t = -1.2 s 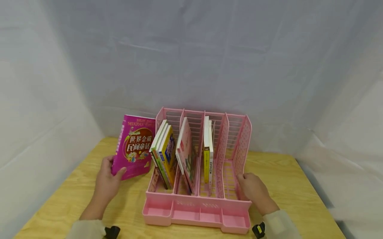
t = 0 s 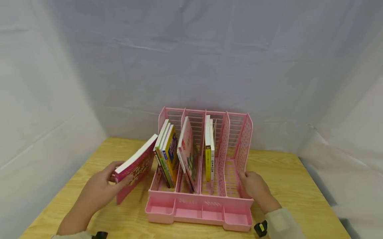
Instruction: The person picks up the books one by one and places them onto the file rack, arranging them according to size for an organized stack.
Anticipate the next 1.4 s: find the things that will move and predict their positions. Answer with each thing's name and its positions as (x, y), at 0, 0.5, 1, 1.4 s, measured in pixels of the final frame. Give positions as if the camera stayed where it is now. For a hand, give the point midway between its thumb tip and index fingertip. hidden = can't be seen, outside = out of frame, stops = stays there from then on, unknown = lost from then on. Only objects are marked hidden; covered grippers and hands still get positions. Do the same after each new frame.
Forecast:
magenta fairy tale book: (135, 169) (140, 168) (127, 158) (107, 160)
left hand: (129, 168) (141, 158) (116, 157) (94, 148)

